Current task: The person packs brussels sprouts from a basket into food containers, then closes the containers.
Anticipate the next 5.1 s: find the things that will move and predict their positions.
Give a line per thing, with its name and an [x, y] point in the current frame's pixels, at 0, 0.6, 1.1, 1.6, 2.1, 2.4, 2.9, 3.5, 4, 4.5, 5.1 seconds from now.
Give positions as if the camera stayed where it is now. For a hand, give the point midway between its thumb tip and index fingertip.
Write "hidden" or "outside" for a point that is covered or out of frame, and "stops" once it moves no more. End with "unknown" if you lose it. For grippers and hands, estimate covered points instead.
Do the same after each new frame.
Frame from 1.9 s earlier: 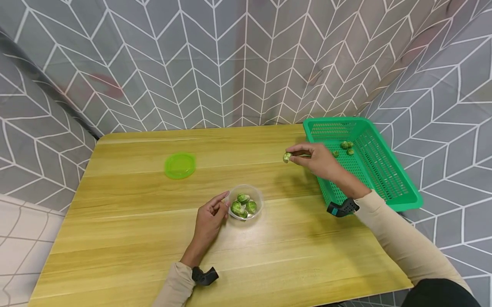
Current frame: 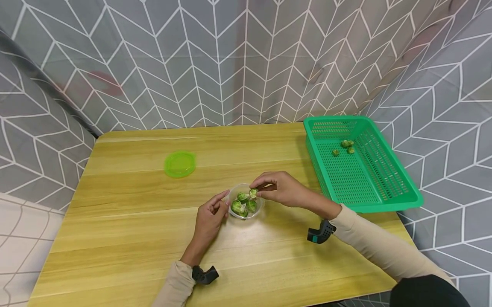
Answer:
brussels sprout: [253, 194] [248, 202] [246, 207] [245, 210] [248, 210] stops
right hand: [252, 193] [246, 202] [244, 208] [242, 212] [244, 209] [250, 203] [269, 185] [285, 171] [295, 163] [306, 154] [319, 147]

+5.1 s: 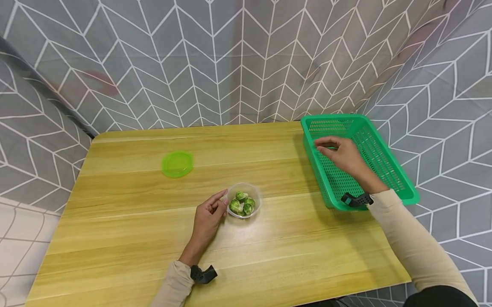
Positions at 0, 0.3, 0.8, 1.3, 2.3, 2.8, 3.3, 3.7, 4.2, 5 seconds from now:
small brussels sprout: [333, 151] [333, 151] [333, 151] [333, 150] [335, 148] [334, 148] [334, 148] [335, 144] [336, 141] [326, 136]
right hand: [316, 146] [323, 144] [333, 142] [335, 146] [335, 148] [335, 148] [335, 147] [336, 143] [336, 140] [325, 136]

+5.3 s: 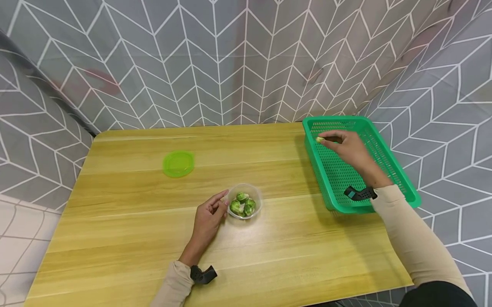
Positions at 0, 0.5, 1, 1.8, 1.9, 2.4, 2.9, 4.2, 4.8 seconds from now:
small brussels sprout: [320, 140] [300, 150] [279, 164] [254, 180] [251, 182] [238, 194] [236, 198] stops
right hand: [319, 139] [300, 149] [278, 165] [252, 180] [249, 183] [235, 195] [233, 200] [255, 181] [276, 170]

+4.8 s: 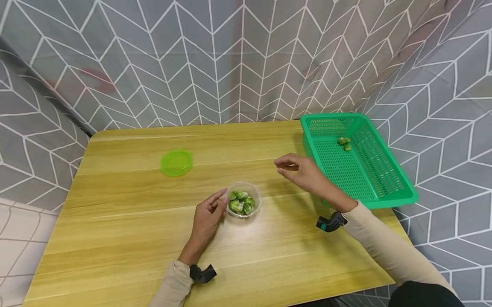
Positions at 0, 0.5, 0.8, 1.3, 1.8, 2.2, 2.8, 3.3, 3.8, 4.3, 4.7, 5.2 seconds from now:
right hand: [275, 168] [291, 158] [301, 153] [315, 145] [331, 136] [339, 135] [347, 134] [347, 135] [344, 136] [342, 139] [342, 139] [344, 134]

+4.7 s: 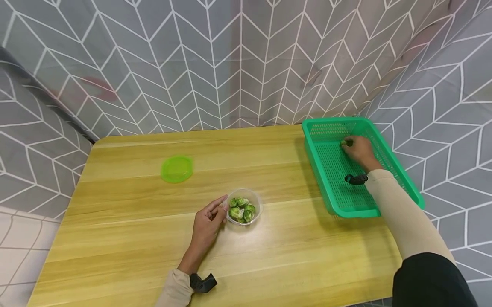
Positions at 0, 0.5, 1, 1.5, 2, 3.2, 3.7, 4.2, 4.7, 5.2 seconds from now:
brussels sprout: [344, 142] [347, 138] [345, 137] [340, 138] [333, 139] [297, 156] [279, 170] [264, 179] [256, 186] [250, 192]
right hand: [344, 143] [346, 138] [345, 136] [340, 137] [334, 138] [296, 157] [278, 171] [263, 181] [255, 189] [248, 194]

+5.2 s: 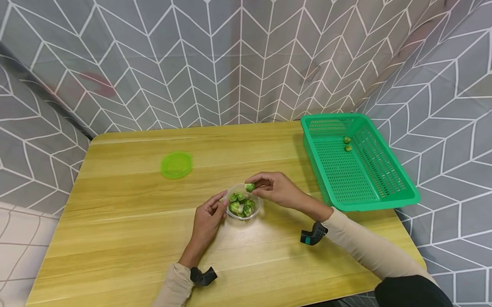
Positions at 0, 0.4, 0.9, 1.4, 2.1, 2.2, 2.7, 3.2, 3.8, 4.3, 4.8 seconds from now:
brussels sprout: [250, 187] [245, 191] [241, 195] [241, 200] stops
right hand: [248, 189] [244, 194] [240, 199] [239, 200] [263, 182] [269, 177] [299, 154] [319, 142] [339, 135] [347, 135] [349, 140]

